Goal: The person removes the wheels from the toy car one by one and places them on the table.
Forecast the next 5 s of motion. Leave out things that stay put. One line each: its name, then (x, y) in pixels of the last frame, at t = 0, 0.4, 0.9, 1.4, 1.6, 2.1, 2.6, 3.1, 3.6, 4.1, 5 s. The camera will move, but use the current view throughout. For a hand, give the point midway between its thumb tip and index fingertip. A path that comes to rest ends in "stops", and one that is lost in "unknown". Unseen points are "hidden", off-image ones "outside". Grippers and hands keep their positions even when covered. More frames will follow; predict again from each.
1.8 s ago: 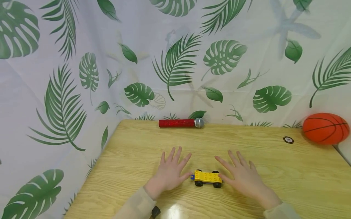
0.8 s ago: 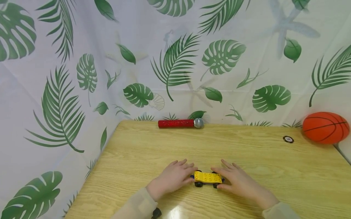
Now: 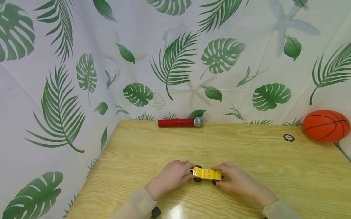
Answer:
yellow and blue toy car: (207, 174) (207, 171) (207, 166) (206, 162) (205, 161) (205, 154) (204, 151) (203, 151) stops
black toy wheel: hidden hidden (215, 160) (216, 158) (215, 157) (216, 152) (216, 153) (216, 153) (215, 155) (215, 156) (213, 158)
black toy wheel: (199, 167) (198, 163) (198, 158) (196, 152) (196, 150) (198, 142) (199, 139) stops
left hand: (199, 165) (199, 163) (198, 158) (196, 152) (196, 150) (196, 142) (198, 141) (199, 140) (199, 141) (199, 140) (201, 143)
right hand: (215, 171) (216, 168) (217, 163) (217, 159) (218, 156) (217, 151) (215, 151) stops

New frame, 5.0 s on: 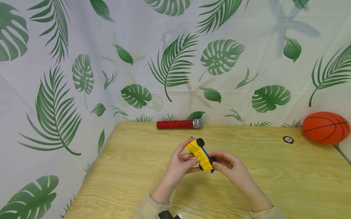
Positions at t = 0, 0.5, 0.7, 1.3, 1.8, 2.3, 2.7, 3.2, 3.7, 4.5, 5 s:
yellow and blue toy car: (201, 155) (201, 157) (202, 157) (202, 158) (202, 158) (203, 160) (204, 162) (204, 163) stops
black toy wheel: (212, 161) (213, 162) (213, 164) (212, 166) (211, 168) (211, 169) (212, 171) stops
black toy wheel: (200, 142) (201, 144) (202, 145) (202, 146) (202, 146) (203, 149) (204, 151) stops
left hand: (200, 145) (200, 146) (201, 146) (204, 148) (203, 148) (204, 150) (205, 152) stops
right hand: (212, 154) (213, 157) (212, 158) (211, 162) (212, 163) (211, 165) (211, 167) (211, 167) (212, 169) (215, 172) (215, 170)

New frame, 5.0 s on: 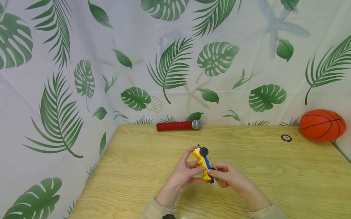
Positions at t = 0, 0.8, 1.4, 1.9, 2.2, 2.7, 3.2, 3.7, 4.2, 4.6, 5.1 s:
yellow and blue toy car: (204, 164) (203, 163) (204, 166) (203, 164) (200, 163) (199, 163) stops
black toy wheel: (212, 170) (212, 170) (214, 166) (215, 164) (216, 164) (220, 163) (221, 161) (221, 159) (223, 157) stops
black toy wheel: (204, 151) (204, 151) (205, 154) (203, 152) (200, 151) (199, 151) stops
left hand: (205, 152) (205, 152) (206, 154) (204, 153) (202, 152) (201, 152) stops
right hand: (214, 168) (215, 168) (217, 165) (214, 162) (214, 160) (216, 156) (217, 155) (219, 153) (221, 151) (224, 152) (224, 154)

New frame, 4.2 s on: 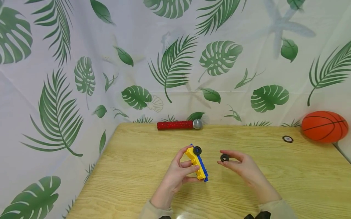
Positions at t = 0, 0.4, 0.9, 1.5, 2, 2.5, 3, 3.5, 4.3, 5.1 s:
black toy wheel: (197, 150) (198, 151) (198, 151) (199, 152) (199, 152) (198, 152) (198, 152) (199, 152) (201, 152) (205, 156)
right hand: (222, 152) (225, 153) (225, 154) (225, 157) (225, 159) (225, 159) (225, 158) (227, 152) (220, 144) (212, 150)

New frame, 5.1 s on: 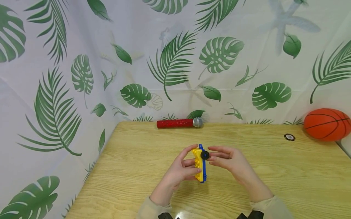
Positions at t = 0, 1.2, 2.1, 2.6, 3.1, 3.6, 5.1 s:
yellow and blue toy car: (200, 164) (205, 170) stops
black toy wheel: (205, 155) (212, 161) stops
left hand: (203, 153) (209, 158) stops
right hand: (212, 149) (213, 153) (213, 158) stops

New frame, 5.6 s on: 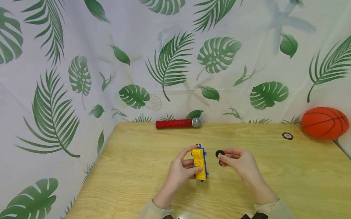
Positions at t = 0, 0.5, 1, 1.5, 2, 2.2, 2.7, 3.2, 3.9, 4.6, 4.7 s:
black toy wheel: (220, 154) (223, 152) (225, 151) (227, 151) (228, 151) (229, 150) (236, 150) (240, 153) (238, 157) (237, 162) (237, 162)
left hand: (203, 153) (201, 150) (198, 148) (197, 147) (198, 150) stops
right hand: (221, 148) (222, 147) (224, 147) (225, 146) (225, 147) (227, 146) (233, 145) (238, 148) (238, 153) (238, 157) (238, 157)

